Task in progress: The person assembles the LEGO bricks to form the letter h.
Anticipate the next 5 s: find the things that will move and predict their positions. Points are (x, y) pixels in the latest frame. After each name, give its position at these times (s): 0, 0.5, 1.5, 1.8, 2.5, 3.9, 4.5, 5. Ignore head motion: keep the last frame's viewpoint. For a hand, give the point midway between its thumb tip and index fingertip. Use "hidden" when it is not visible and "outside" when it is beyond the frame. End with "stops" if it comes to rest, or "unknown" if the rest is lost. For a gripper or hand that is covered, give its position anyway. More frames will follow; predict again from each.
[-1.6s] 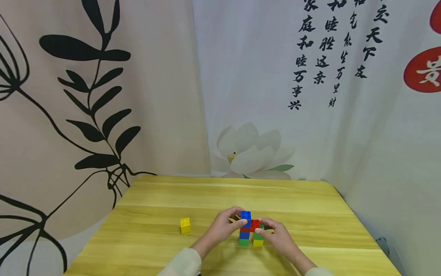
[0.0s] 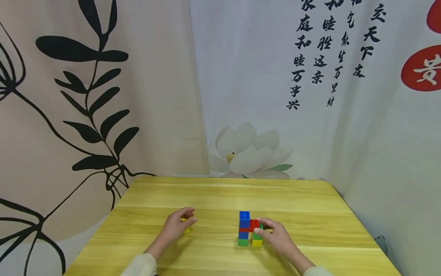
yellow square LEGO brick: (187, 228) (187, 228) (187, 228) (184, 227) (189, 227) (192, 227) (200, 215) (212, 206)
left hand: (193, 213) (191, 214) (177, 219) (176, 225) (185, 225) (189, 224) (196, 212) (208, 203)

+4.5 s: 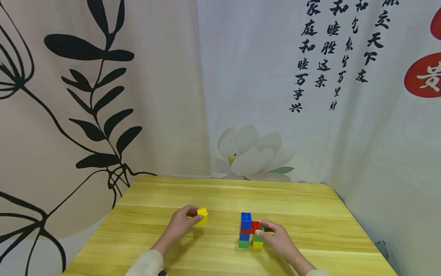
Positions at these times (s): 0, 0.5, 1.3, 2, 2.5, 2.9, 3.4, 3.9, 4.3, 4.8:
yellow square LEGO brick: (203, 215) (215, 206) (243, 202) (248, 211) stops
left hand: (198, 213) (210, 203) (238, 201) (243, 208) (244, 208) (242, 209) (243, 209) (243, 208) (242, 211) (240, 214)

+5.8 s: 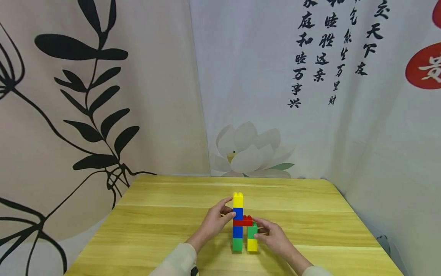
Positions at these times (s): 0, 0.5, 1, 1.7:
left hand: (230, 205) (229, 211) (227, 215) (226, 219)
right hand: (248, 226) (247, 229) (246, 233) (245, 237)

